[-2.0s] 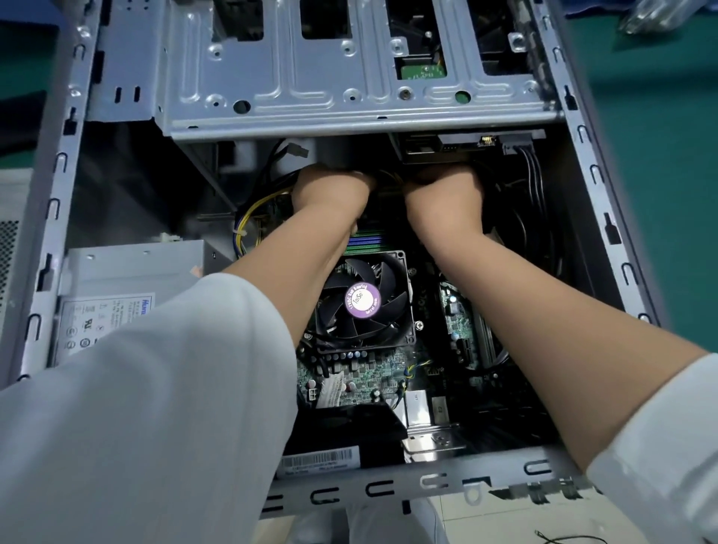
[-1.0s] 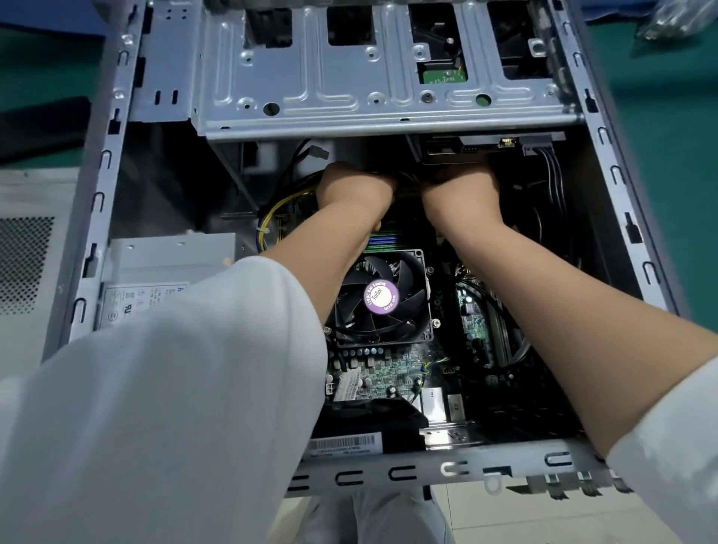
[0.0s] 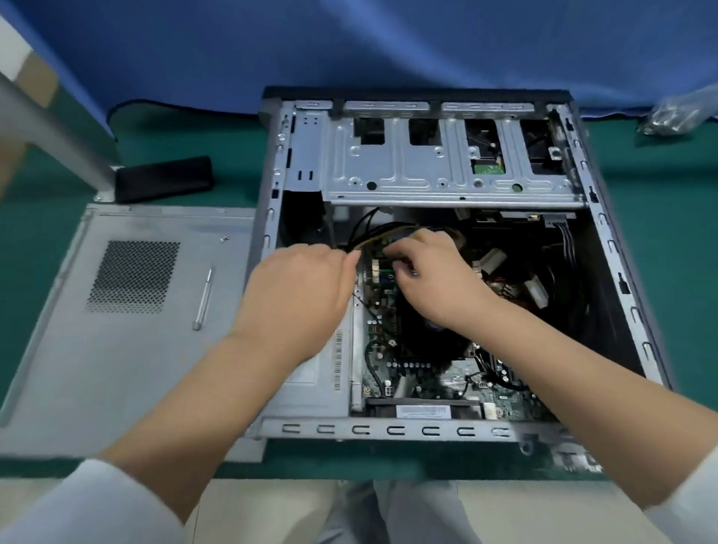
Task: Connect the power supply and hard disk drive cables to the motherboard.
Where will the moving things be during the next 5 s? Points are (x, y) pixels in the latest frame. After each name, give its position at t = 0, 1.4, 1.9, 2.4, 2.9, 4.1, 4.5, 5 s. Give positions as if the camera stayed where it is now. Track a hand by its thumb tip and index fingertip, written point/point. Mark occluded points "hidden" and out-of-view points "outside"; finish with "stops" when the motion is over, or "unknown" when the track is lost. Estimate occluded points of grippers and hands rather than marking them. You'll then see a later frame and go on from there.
yellow and black power cable with white 4-pin plug: hidden hidden (353, 229) (381, 260) (403, 298) (399, 281) (402, 289) (401, 306)
left hand: (355, 250)/(334, 285) (347, 245)/(335, 277) (351, 244)/(338, 274) (350, 243)/(337, 274) (343, 236)/(334, 261) (389, 281)/(399, 280) (392, 283)/(406, 279) (379, 266)/(399, 240)
right hand: (397, 259)/(384, 245) (359, 256)/(346, 230) (361, 243)/(333, 223) (371, 267)/(376, 253) (422, 297)/(431, 304) (458, 259)/(461, 253) (429, 257)/(452, 261) (402, 320)/(377, 295)

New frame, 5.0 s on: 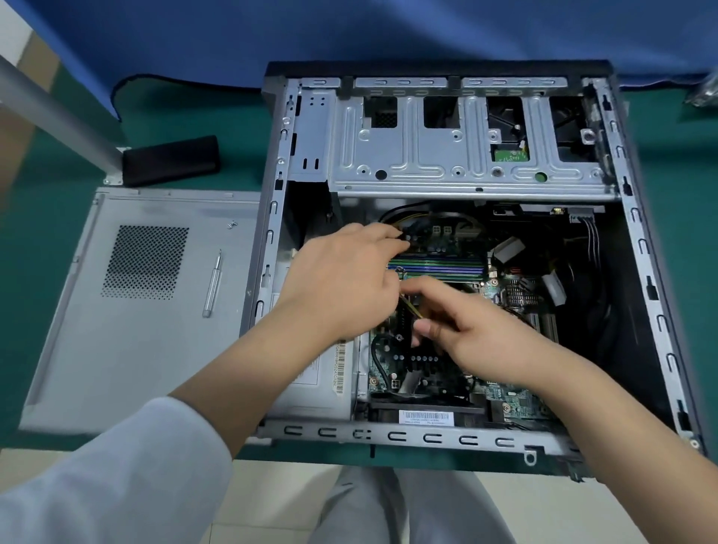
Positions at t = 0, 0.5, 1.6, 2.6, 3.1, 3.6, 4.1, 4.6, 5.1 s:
yellow and black power cable with white 4-pin plug: (408, 305) (393, 309) (415, 284) (363, 229) (378, 245) (383, 257) (401, 243) (399, 241) (402, 264)
black drive power cable with flat connector: hidden hidden (412, 222) (393, 225) (405, 238) (405, 233) (408, 233) stops
left hand: (387, 263)/(410, 234) (376, 248)/(392, 251) (357, 244)/(399, 211) (362, 223)/(383, 209) (367, 251)/(401, 207) (375, 257)/(412, 205) (383, 262)/(416, 230) (378, 241)/(410, 199) (380, 256)/(414, 222)
right hand: (410, 319)/(383, 297) (440, 318)/(391, 309) (439, 290)/(418, 288) (430, 260)/(412, 215) (415, 255)/(412, 247) (392, 255)/(407, 244) (419, 232)/(411, 254) (447, 282)/(449, 268) (416, 278)/(407, 251)

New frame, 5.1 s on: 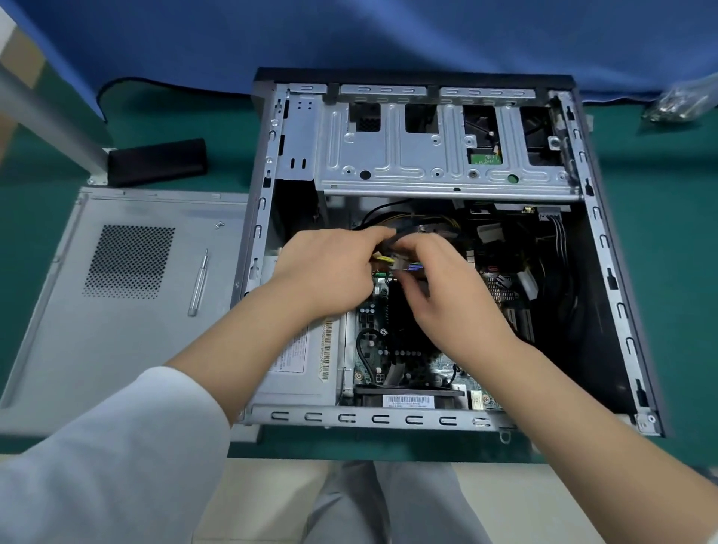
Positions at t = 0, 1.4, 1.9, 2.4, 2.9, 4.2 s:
yellow and black power cable with white 4-pin plug: (385, 259) (368, 345) (367, 304) hidden hidden hidden
black drive power cable with flat connector: (395, 230) (377, 231) (379, 233) (386, 236) stops
left hand: (364, 252)/(397, 220) (351, 236)/(377, 212) (355, 233)/(379, 213) (360, 235)/(380, 227) stops
right hand: (398, 272)/(390, 247) (373, 359)/(367, 352) (370, 323)/(361, 308) (380, 354)/(380, 355) (378, 346)/(376, 353) (378, 362)/(372, 365)

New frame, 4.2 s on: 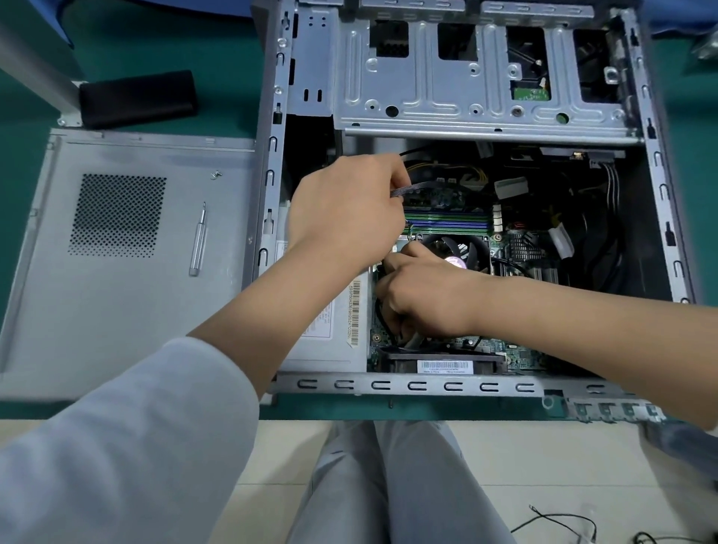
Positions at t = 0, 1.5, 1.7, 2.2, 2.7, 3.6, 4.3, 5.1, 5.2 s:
black SATA data cable: (518, 269) (518, 269) (518, 269) (518, 269) (518, 269) (518, 269) (540, 267) (559, 295) (556, 296)
left hand: (386, 189)/(404, 180) (386, 189)/(402, 178) (385, 188)/(401, 178) (383, 188)/(402, 182) (385, 187)/(403, 177) (384, 189)/(404, 181) (399, 191)/(428, 197) (422, 188)/(413, 206) (421, 187)/(411, 203)
right hand: (398, 324)/(392, 327) (400, 310)/(393, 321) (400, 310)/(397, 319) (393, 310)/(392, 316) (392, 311)/(392, 315) (393, 316)/(388, 318) (538, 275)/(523, 245) (579, 242)/(630, 169) (576, 240)/(603, 166)

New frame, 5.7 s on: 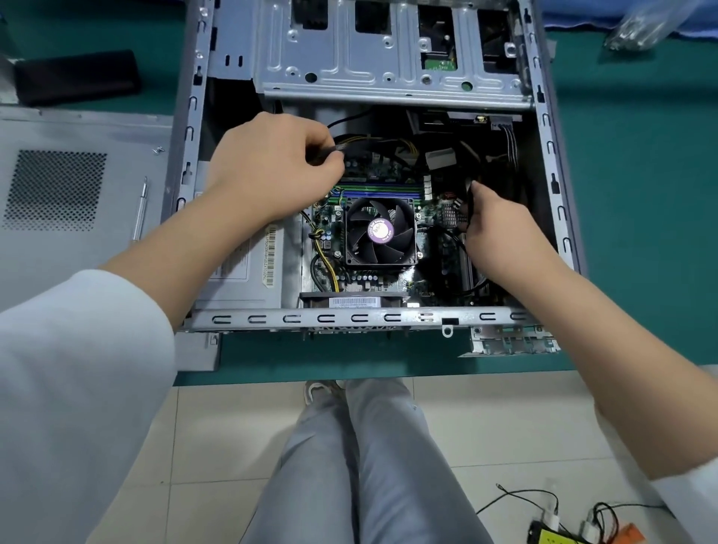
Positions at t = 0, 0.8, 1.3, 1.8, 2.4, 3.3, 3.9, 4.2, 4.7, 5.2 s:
black drive power cable with flat connector: (330, 150) (336, 164) (340, 150) hidden hidden hidden hidden hidden hidden hidden
black SATA data cable: (468, 224) (483, 188) (468, 167) (481, 93) outside (317, 13) (593, 22) (605, 150) (699, 162) (408, 194)
left hand: (336, 147)/(325, 161) (348, 151)/(327, 171) (348, 155)/(351, 130) (393, 209)/(389, 168) (308, 95)/(389, 30) outside (474, 105)/(520, 72) (369, 181)/(362, 139) (354, 216)/(342, 214) (355, 209)/(325, 232)
right hand: (478, 222)/(471, 174) (499, 172)/(472, 160) (461, 189)/(446, 138) (466, 92)/(508, 122) (560, 58)/(517, 68) (365, 148)/(346, 125) (520, 22)/outside (577, 101)/(583, 66) (592, 134)/(600, 55) (393, 171)/(381, 167)

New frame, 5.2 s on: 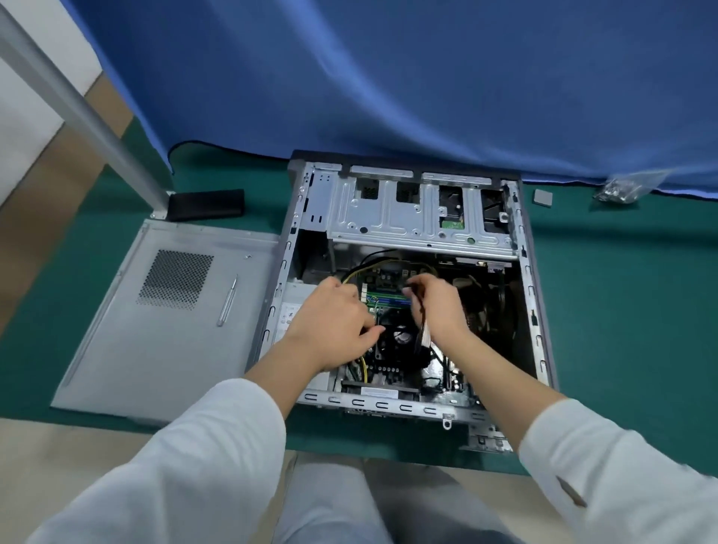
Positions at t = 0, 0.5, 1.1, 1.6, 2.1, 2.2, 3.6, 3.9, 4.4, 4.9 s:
black SATA data cable: (423, 314) (431, 294) (425, 290) (428, 290) (423, 291) (427, 291) (409, 290) (408, 292) (420, 312) (418, 368)
left hand: (384, 322)/(360, 334) (378, 311)/(350, 333) (378, 310)/(352, 332) (377, 309)/(353, 330) (377, 310)/(353, 331) (377, 310)/(353, 331) (377, 310)/(353, 331) (379, 314)/(353, 335) (368, 339)/(400, 320) (394, 334)/(381, 312)
right hand: (414, 291)/(406, 286) (412, 278)/(408, 284) (411, 279)/(408, 283) (408, 274)/(410, 281) (409, 277)/(406, 283) (409, 273)/(409, 282) (406, 275)/(405, 277) (394, 279)/(401, 294) (431, 351)/(422, 341) (461, 358)/(429, 362)

